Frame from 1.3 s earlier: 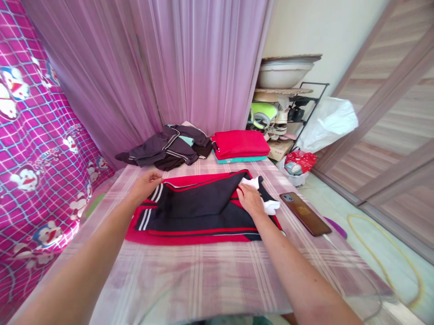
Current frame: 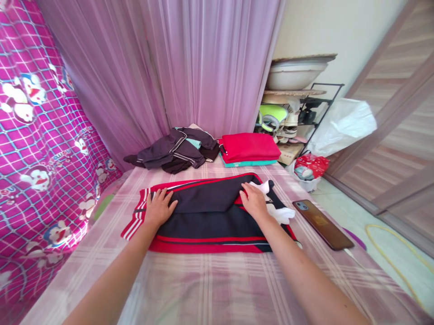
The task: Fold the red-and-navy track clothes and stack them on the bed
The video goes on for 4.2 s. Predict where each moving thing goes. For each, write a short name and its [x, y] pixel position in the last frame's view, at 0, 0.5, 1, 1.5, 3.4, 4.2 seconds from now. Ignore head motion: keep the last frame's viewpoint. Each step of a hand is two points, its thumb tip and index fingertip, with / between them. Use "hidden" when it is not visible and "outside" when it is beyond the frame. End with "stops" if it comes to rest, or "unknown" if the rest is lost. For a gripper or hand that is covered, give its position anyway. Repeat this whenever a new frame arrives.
right hand: [240, 191]/[238, 184] [236, 176]/[233, 172] [247, 176]/[245, 178] [233, 189]/[229, 192] [280, 194]/[268, 190] [223, 193]/[223, 182]

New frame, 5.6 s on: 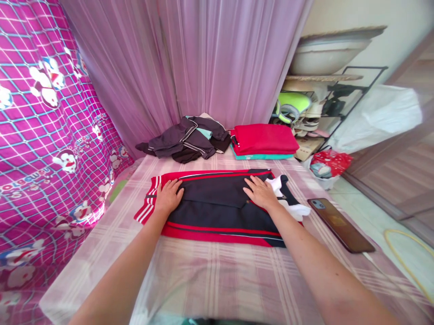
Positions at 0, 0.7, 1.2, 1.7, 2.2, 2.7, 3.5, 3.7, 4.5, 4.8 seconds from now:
right hand: [245, 187]/[245, 179] [245, 187]/[245, 179] [245, 187]/[245, 179] [245, 187]/[245, 179] [246, 187]/[245, 180] [246, 187]/[246, 180] [246, 188]/[245, 180] [246, 187]/[246, 180] [232, 191]/[232, 182] [228, 196]/[228, 187]

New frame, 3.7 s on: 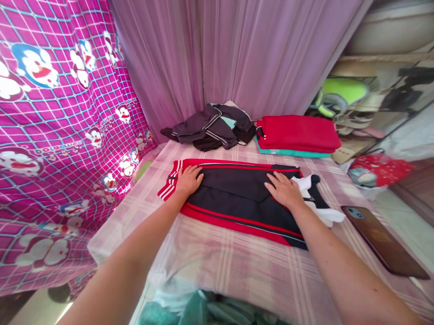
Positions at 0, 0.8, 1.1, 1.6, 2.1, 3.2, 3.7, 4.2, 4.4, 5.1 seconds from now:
right hand: [266, 182]/[267, 175] [251, 184]/[252, 175] [246, 188]/[247, 179] stops

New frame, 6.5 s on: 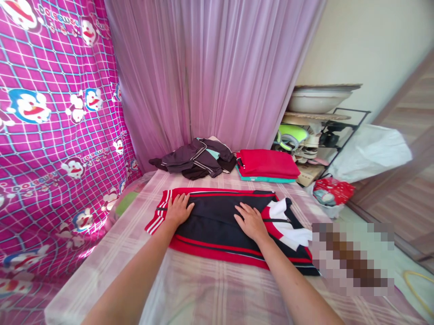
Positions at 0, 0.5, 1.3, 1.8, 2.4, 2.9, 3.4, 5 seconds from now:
red-and-navy track jacket: [225, 226] [227, 226] [222, 225] [222, 221] [233, 222] [248, 228] [250, 227] [243, 225]
left hand: [192, 203]/[189, 194] [162, 204]/[160, 203] [162, 219]/[155, 224] [162, 221]/[152, 228] [196, 205]/[190, 200] [242, 231]/[240, 230] [225, 229]/[223, 212] [193, 208]/[193, 205]
right hand: [236, 214]/[235, 207] [237, 215]/[235, 207] [188, 192]/[185, 191] [174, 196]/[173, 192] [207, 183]/[204, 181] [245, 198]/[239, 193] [229, 201]/[231, 193] [256, 211]/[255, 203]

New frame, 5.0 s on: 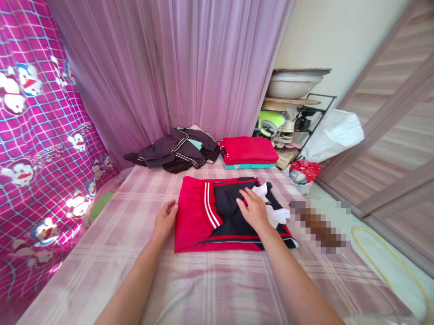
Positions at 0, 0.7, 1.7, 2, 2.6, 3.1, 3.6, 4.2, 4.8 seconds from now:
red-and-navy track jacket: [228, 215] [226, 215] [201, 207] [199, 213] [197, 210] [199, 197] [200, 192] [202, 204] [202, 201]
left hand: [177, 205]/[177, 201] [184, 192]/[181, 189] [158, 206]/[157, 207] [158, 217]/[154, 220] [190, 166]/[187, 166] [175, 172]/[174, 178] [173, 206]/[165, 196] [176, 211]/[171, 212] [177, 205]/[178, 199]
right hand: [240, 199]/[239, 191] [257, 187]/[257, 181] [232, 196]/[240, 188] unknown

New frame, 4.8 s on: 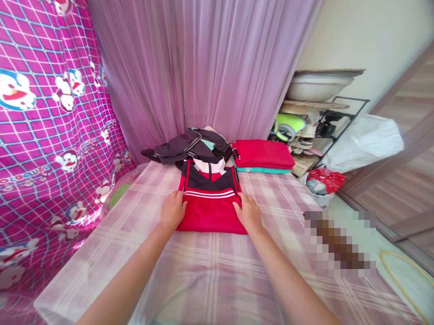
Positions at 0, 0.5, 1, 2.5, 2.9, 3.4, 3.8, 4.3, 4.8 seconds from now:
left hand: [186, 200]/[187, 194] [204, 205]/[205, 195] [196, 204]/[196, 195] [207, 208]/[205, 197] [206, 209]/[205, 197] [205, 209]/[205, 198] [205, 208]/[204, 197] [197, 211]/[197, 199] [181, 233]/[181, 212]
right hand: [236, 200]/[236, 191] [217, 205]/[218, 195] [233, 210]/[230, 200] [220, 216]/[215, 202] [219, 215]/[218, 205] [228, 216]/[223, 207] [228, 216]/[224, 208] [241, 233]/[237, 214] [250, 232]/[242, 216]

